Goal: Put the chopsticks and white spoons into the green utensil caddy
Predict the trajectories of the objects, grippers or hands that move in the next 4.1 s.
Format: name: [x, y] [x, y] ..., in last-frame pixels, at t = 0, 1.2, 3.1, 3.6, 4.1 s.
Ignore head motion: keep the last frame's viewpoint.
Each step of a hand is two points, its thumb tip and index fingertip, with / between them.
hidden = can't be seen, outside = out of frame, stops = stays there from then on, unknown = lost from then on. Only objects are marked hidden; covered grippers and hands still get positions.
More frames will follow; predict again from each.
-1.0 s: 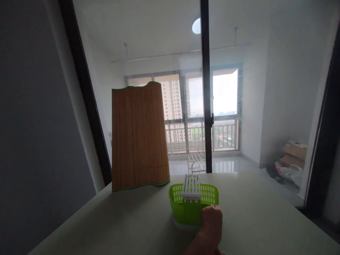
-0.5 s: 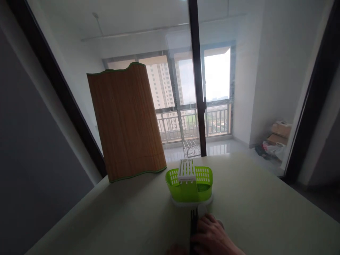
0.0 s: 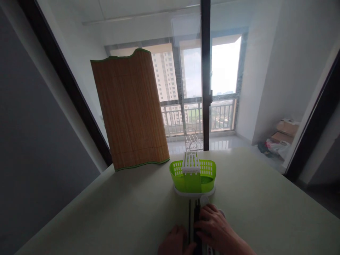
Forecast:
pair of black chopsticks: [190, 223] [154, 206] [156, 154] [181, 160] [182, 157]
left hand: [190, 244]/[186, 240] [156, 202]/[158, 201] [161, 153]/[163, 153] [183, 160]/[183, 160] [179, 160]/[180, 154]

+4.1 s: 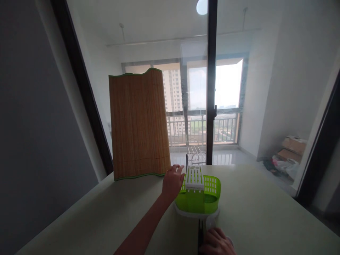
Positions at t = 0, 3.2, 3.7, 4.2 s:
pair of black chopsticks: [200, 234] [185, 176] stops
pair of black chopsticks: [202, 234] [202, 234] [202, 234] [184, 240]

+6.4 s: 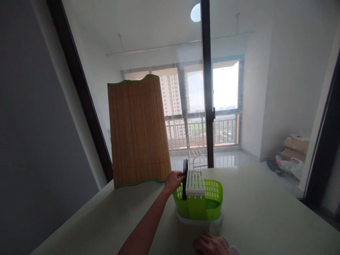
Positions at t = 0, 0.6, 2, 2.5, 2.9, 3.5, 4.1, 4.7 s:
white spoon: [214, 231] [214, 231] [168, 187] [177, 184] [178, 187] stops
white spoon: hidden [218, 250] [218, 250] [218, 250] [218, 250] [206, 241] [194, 232] [184, 225]
left hand: [185, 176]/[186, 178] [181, 218]/[184, 213] [160, 173]/[158, 172] [176, 173]/[176, 176] [175, 179]/[175, 173] unknown
right hand: [199, 246]/[197, 251] [221, 219]/[220, 223] [206, 228]/[204, 226] [208, 226]/[206, 229] [210, 225]/[208, 231] [213, 223]/[212, 229] [202, 239]/[202, 221] [198, 249]/[194, 239]

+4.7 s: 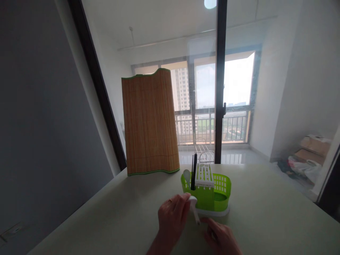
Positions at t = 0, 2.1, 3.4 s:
white spoon: [194, 209] [190, 178] hidden
white spoon: hidden [225, 236] [187, 174]
left hand: [188, 201]/[190, 197] [230, 233]/[227, 235] [182, 162]/[180, 160]
right hand: [205, 233]/[201, 225] [225, 211]/[222, 208] [207, 230]/[202, 225]

